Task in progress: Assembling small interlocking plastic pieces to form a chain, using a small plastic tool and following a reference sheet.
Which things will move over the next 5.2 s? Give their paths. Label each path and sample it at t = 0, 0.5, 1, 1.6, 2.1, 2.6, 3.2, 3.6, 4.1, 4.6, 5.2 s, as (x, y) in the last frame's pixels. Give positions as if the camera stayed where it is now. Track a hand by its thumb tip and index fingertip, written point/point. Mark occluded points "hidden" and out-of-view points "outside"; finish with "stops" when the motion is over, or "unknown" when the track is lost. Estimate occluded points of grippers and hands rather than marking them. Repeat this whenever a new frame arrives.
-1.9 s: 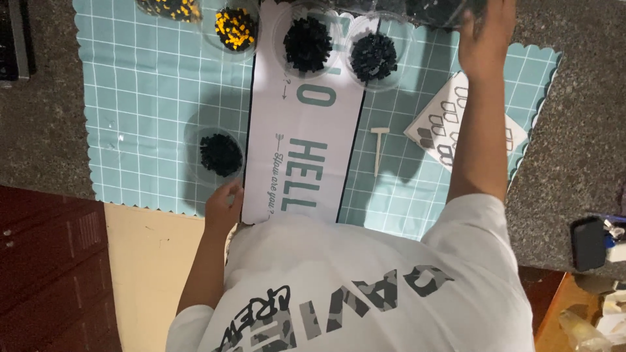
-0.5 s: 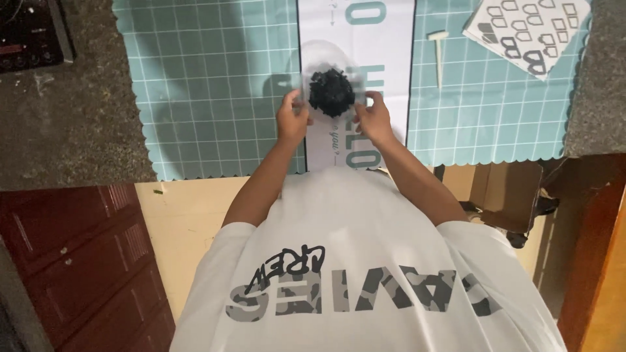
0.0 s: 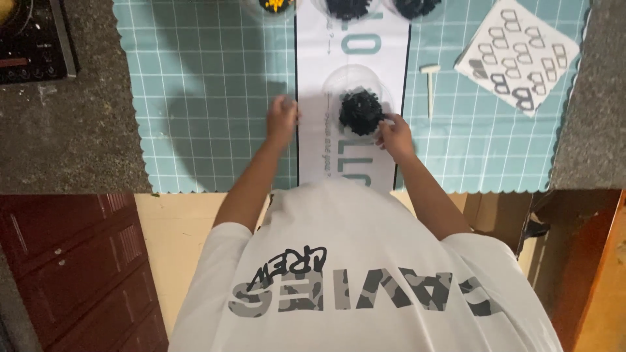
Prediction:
clear plastic tub of black pieces: (359, 110) (351, 88) (351, 88) (351, 88) (351, 88) (351, 88) (351, 88) (351, 88) (351, 88) (351, 88) (374, 82)
clear plastic tub of yellow and black pieces: (273, 6) (273, 6) (273, 6) (259, 1) outside stops
clear plastic tub of black pieces: (347, 8) (347, 8) (347, 8) (347, 8) (347, 8) outside outside stops
clear plastic tub of black pieces: (417, 7) (417, 7) (417, 7) (417, 7) (417, 7) (417, 7) (417, 7) (417, 7) outside outside outside
clear bag of yellow and black pieces: outside outside outside (170, 8) (222, 101) (233, 94) (234, 97) (233, 94) (238, 94) (241, 97) (265, 94)
left hand: (293, 103)/(286, 97) outside outside (129, 14)/(138, 15) (188, 111)/(193, 115) (198, 103)/(202, 106) (200, 106)/(204, 109) (196, 101)/(201, 105) (203, 103)/(208, 108) (207, 108)/(211, 114) (230, 106)/(232, 109)
right hand: (381, 123)/(385, 116) (406, 70)/(412, 67) (280, 15)/(280, 31) (274, 21)/(267, 33) (228, 20)/(232, 29) (346, 21)/(337, 27) (257, 1)/(260, 22) (401, 19)/(395, 43) (420, 20)/(426, 19) (338, 0)/(346, 8) (399, 68)/(398, 61)

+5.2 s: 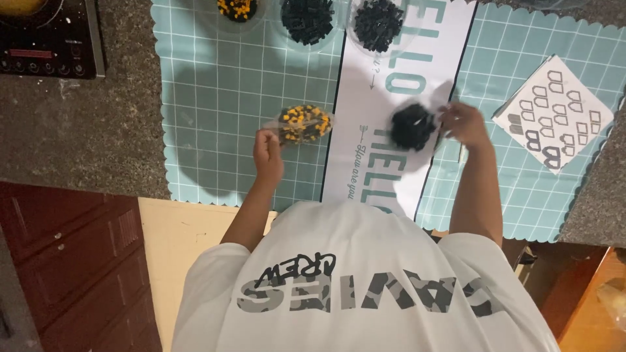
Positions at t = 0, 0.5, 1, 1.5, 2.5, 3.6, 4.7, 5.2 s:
clear plastic tub of black pieces: (414, 126) (445, 57) (421, 58) (422, 54) (438, 43) stops
clear bag of yellow and black pieces: (304, 124) (320, 134) (357, 127) (350, 127) (341, 134) (339, 135) (350, 136) (363, 143)
left hand: (271, 137)/(272, 140) (293, 144)/(295, 147) (333, 130)/(334, 135) (326, 133)/(327, 138) (315, 141)/(317, 145) (312, 145)/(313, 148) (332, 146)/(332, 133) (349, 153)/(346, 142)
right hand: (442, 116)/(442, 108) (474, 65)/(469, 72) (425, 105)/(434, 89) (455, 65)/(471, 60) (454, 87)/(457, 83) (426, 102)/(429, 98) (364, 148)/(368, 153) (383, 146)/(384, 149)

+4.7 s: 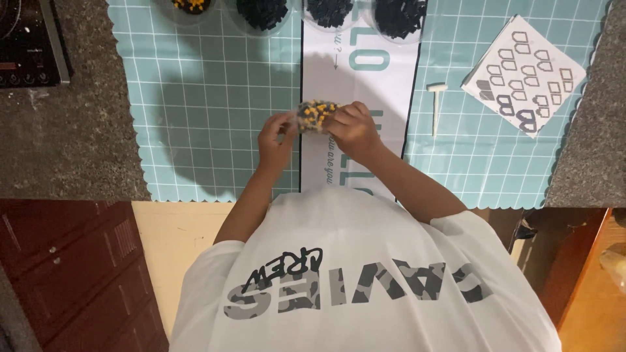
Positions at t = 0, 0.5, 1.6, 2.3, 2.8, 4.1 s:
clear bag of yellow and black pieces: (316, 116) (327, 122) hidden outside stops
left hand: (292, 125)/(291, 111) (306, 128)/(302, 117) (299, 134)/(303, 132) (309, 139)/(312, 139) (277, 168)/(276, 159) (189, 162)/(190, 156)
right hand: (323, 123)/(326, 127) (340, 119)/(341, 122) unknown

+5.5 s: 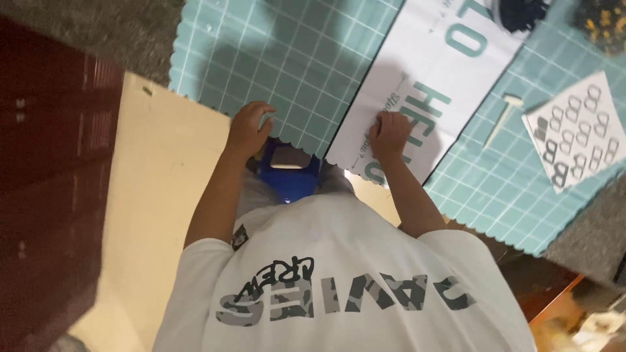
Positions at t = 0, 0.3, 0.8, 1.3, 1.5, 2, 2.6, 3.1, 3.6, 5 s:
white printed reference sheet: (576, 132) (576, 132) (576, 132) (576, 132) (576, 132) (576, 132) (576, 132) (576, 132) (574, 123) (383, 65)
left hand: (270, 116)/(275, 109) (272, 95)/(278, 90) (265, 73)/(271, 66) (308, 62)/(312, 54) (306, 73)/(312, 66) (307, 74)/(312, 68) (316, 60)/(319, 53) (312, 50)/(317, 45) (314, 47)/(318, 43) (323, 77)/(328, 65)
right hand: (378, 122)/(379, 117) (375, 118)/(379, 116) (373, 123)/(381, 121) (372, 125)/(378, 121) (369, 126)/(376, 122) (354, 99)/(363, 95) (370, 93)/(371, 92) (483, 109)/(487, 110) (514, 131)/(532, 143) (401, 77)/(431, 83)

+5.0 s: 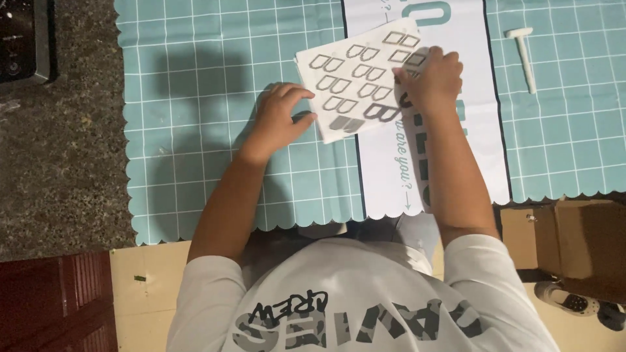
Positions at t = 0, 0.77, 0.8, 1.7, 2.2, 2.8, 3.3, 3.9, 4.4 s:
white printed reference sheet: (365, 80) (447, 66) (447, 66) (442, 68) (374, 46) (391, 35) (389, 33) (399, 38) (400, 37)
left hand: (312, 113)/(311, 97) (308, 111)/(310, 98) (308, 111)/(310, 98) (306, 114)/(309, 101) (324, 116)/(318, 89) (320, 116)/(308, 82) (310, 102)/(294, 70) stops
right hand: (395, 70)/(431, 57) (447, 57)/(474, 30) (427, 67)/(459, 35) (472, 88)/(493, 84) (435, 58)/(442, 36) (353, 111)/(354, 115) (351, 99)/(351, 96) (355, 110)/(355, 101) (352, 111)/(352, 105)

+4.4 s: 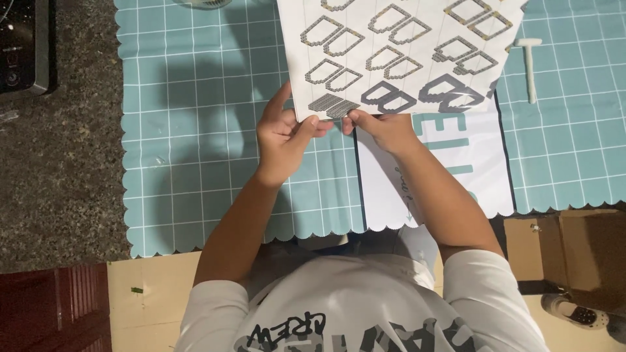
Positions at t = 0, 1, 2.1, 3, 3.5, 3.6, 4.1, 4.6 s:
white printed reference sheet: (396, 47) (399, 61) (400, 65) (394, 58) (397, 65) (399, 67) (403, 70) (405, 70)
left hand: (313, 119)/(292, 84) (305, 125)/(299, 88) (306, 127)/(295, 91) (305, 129)/(290, 98) (302, 123)/(292, 96) (300, 124)/(293, 97) (300, 125)/(297, 100) (299, 125)/(298, 101)
right hand: (350, 121)/(350, 115) (353, 130)/(352, 123) (351, 136)/(350, 127) (346, 130)/(341, 123) (347, 128)/(344, 126) (348, 130)/(345, 131) (352, 137)/(348, 130) (352, 132)/(346, 136)

